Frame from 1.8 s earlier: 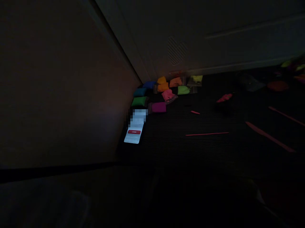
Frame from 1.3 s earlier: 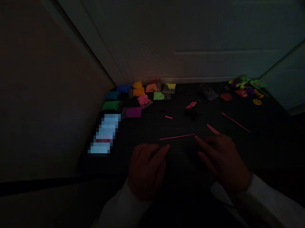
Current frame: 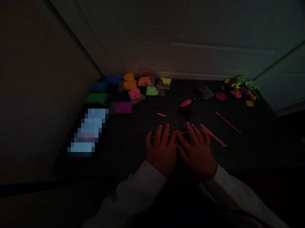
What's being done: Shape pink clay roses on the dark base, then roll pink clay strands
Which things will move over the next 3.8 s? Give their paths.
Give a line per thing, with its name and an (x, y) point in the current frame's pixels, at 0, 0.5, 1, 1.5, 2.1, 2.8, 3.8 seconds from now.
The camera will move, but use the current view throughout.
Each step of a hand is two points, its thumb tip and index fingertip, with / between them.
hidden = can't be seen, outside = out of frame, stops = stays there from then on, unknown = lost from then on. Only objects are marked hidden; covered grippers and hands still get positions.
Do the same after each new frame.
long thin pink clay strand: (171, 134) (171, 135) (173, 137) (166, 139) stops
left hand: (176, 146)/(177, 135) (175, 147)/(172, 134) (175, 149)/(172, 134) (144, 136)/(142, 123) (144, 136)/(141, 125) (143, 137)/(141, 126) (139, 137)/(138, 126)
right hand: (179, 149)/(177, 134) (180, 149)/(181, 133) (181, 149)/(182, 134) (167, 123)/(173, 123) (163, 127)/(170, 127) (165, 127)/(172, 128) (154, 132)/(162, 133)

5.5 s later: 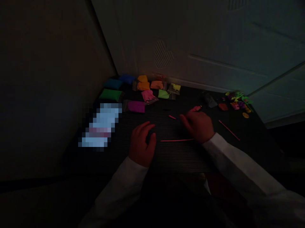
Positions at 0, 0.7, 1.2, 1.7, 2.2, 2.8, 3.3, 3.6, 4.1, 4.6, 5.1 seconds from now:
long thin pink clay strand: (179, 140) (179, 140) (179, 140) hidden hidden (183, 143) stops
left hand: (155, 134)/(155, 125) (155, 135)/(155, 125) (154, 134)/(154, 125) (153, 134)/(153, 125) (153, 134)/(153, 125) (162, 141)/(163, 136) (162, 144)/(162, 141) (162, 144)/(163, 141) (171, 146)/(176, 139) (186, 151)/(190, 141) (188, 153)/(190, 141)
right hand: (183, 117)/(188, 121) (175, 128)/(179, 131) (175, 122)/(180, 126) (154, 132)/(159, 133) (155, 132)/(159, 132) (205, 142)/(201, 138) (198, 144)/(195, 141) (199, 144)/(195, 142) (199, 148)/(193, 139) (198, 153)/(191, 141) (198, 154)/(192, 143)

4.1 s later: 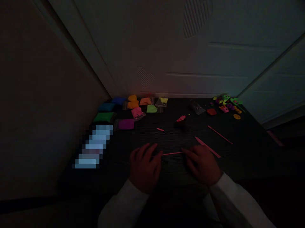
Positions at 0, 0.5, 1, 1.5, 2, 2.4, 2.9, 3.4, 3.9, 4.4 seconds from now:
left hand: (159, 160)/(163, 152) (174, 163)/(178, 153) (176, 165)/(177, 153) (176, 161)/(176, 153) (167, 161)/(170, 149) (148, 158)/(150, 151) (148, 158)/(150, 151) stops
right hand: (188, 159)/(182, 150) (188, 164)/(180, 152) (189, 165)/(181, 154) (193, 172)/(184, 157) (190, 164)/(182, 152) (190, 163)/(183, 152) (190, 163)/(184, 153) (190, 162)/(184, 151) (189, 163)/(183, 152) (188, 162)/(182, 152)

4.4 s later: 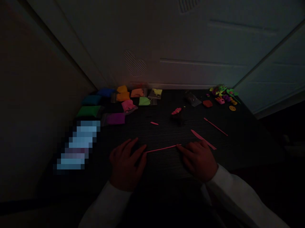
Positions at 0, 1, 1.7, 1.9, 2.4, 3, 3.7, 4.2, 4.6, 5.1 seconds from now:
long thin pink clay strand: (163, 149) (162, 149) (163, 148) (163, 148) (176, 144) (169, 147) (166, 146) stops
pink plastic clay knife: (203, 139) (203, 139) (201, 138) (199, 138) (183, 140) (185, 140) (183, 141) stops
left hand: (144, 155)/(146, 146) (143, 155)/(146, 146) (144, 154)/(145, 145) (144, 154)/(145, 145) (176, 142)/(174, 146) (166, 148)/(168, 145) (170, 153)/(174, 146) stops
right hand: (184, 156)/(177, 146) (182, 156)/(175, 143) (203, 140)/(202, 138) (202, 137)/(199, 137) (185, 141)/(186, 139) (188, 138)/(190, 141) (186, 139)/(188, 140) (184, 140)/(189, 141) stops

